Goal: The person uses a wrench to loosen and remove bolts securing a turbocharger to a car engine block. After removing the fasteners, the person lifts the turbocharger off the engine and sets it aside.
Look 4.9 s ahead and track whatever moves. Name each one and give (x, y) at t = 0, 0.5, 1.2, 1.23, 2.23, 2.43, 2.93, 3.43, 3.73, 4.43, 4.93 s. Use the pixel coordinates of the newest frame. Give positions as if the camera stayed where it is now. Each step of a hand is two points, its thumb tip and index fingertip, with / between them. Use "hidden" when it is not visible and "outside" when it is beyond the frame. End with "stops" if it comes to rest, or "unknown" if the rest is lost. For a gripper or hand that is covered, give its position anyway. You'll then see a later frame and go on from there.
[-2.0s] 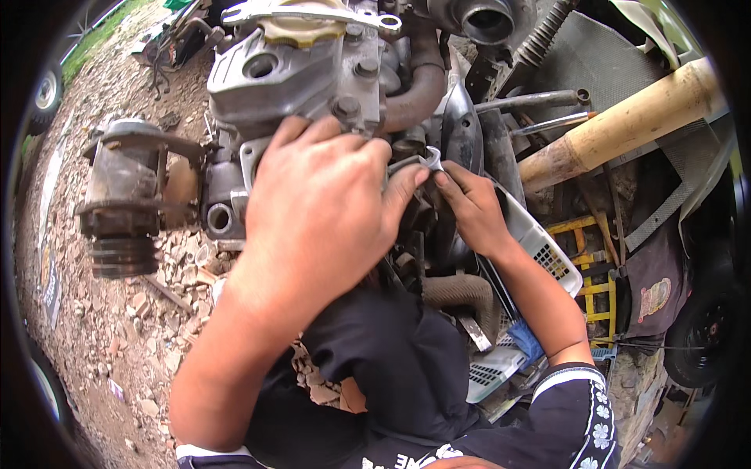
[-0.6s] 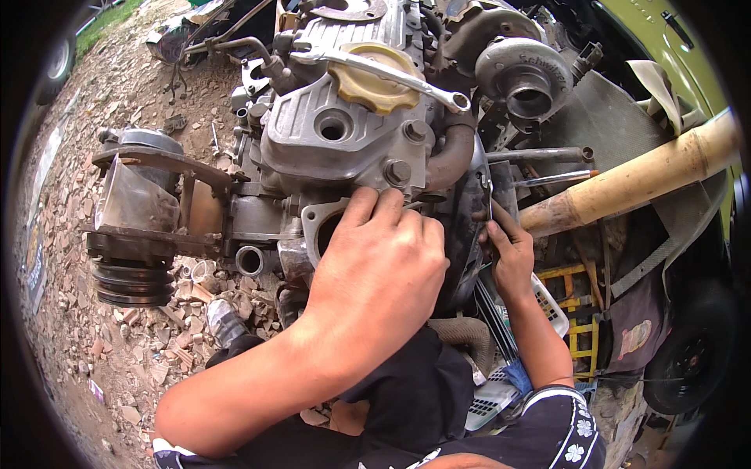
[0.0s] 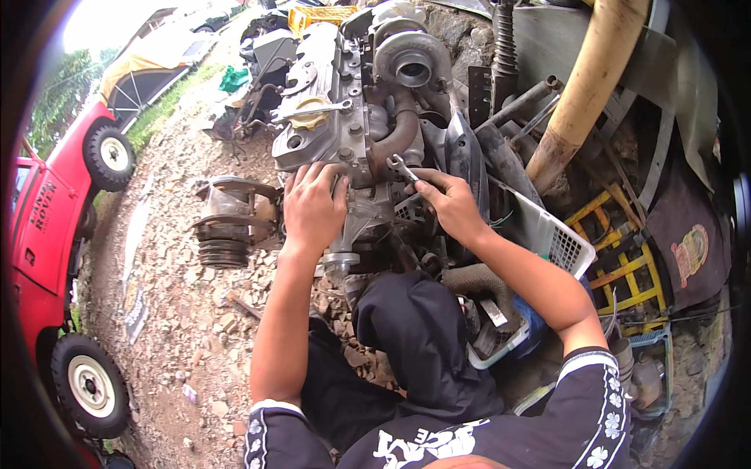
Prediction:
small silver wrench: (408, 174) (398, 184) (395, 194) (397, 198) (480, 307) (525, 245) (486, 207) (443, 64) (431, 69) (446, 90) (432, 85)
left hand: (343, 181)/(338, 169) (344, 175)/(336, 168) (334, 176)/(330, 169) (335, 178)/(331, 172) (354, 216)/(354, 200) (354, 226)/(355, 211) (374, 40)/(380, 38) (416, 46)/(410, 51) (412, 43)/(408, 48) (408, 37)/(409, 44) (409, 36)/(407, 44)
right hand: (417, 185)/(406, 176) (409, 194)/(401, 186) (406, 202)/(401, 196) (406, 205)/(402, 199) (465, 299)/(471, 321) (507, 248)/(492, 273) (483, 209)/(459, 226) (435, 64)/(441, 64) (427, 72)/(429, 65) (446, 83)/(446, 99) (421, 80)/(421, 90)

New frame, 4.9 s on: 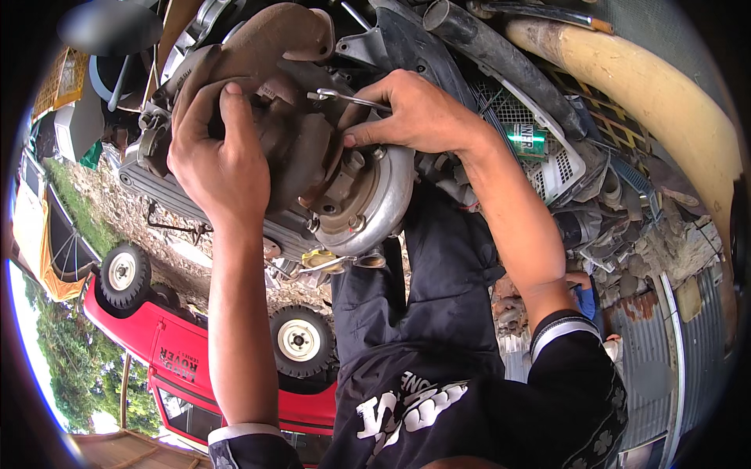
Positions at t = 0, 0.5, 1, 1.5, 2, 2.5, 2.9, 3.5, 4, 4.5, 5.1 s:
small silver wrench: (352, 100) (354, 105) (356, 89) (383, 77) (380, 83) (377, 90) (374, 96) (382, 91) hidden hidden hidden
left hand: (231, 87)/(234, 80) (229, 81)/(230, 69) (228, 79)/(225, 65) (219, 70)/(226, 60) (225, 55)/(225, 46) (221, 52)/(221, 47) (225, 60)/(227, 53) (235, 58)/(234, 52) (236, 47)/(234, 45) (238, 44)/(235, 37) (199, 36)/(222, 22)
right hand: (351, 145)/(347, 123) (350, 140)/(347, 117) (348, 134)/(346, 114) (361, 116)/(357, 103) (366, 100)/(351, 84) (325, 148)/(333, 111) (323, 150)/(342, 90) (336, 136)/(349, 103) (339, 122)/(354, 101) (337, 118)/(328, 85) (351, 97)/(374, 77)

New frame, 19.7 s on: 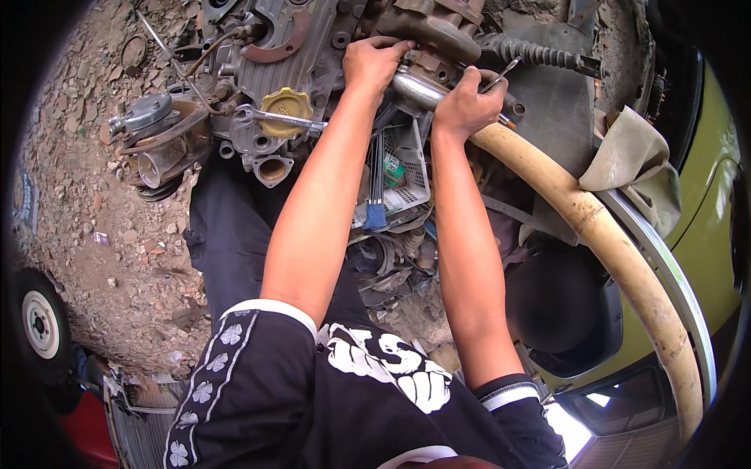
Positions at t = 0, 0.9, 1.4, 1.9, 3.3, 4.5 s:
left hand: (410, 42)/(401, 42) (413, 43)/(410, 46) (409, 45)/(397, 46) (411, 51)/(404, 51) (410, 56)/(405, 58) (409, 49)/(407, 46)

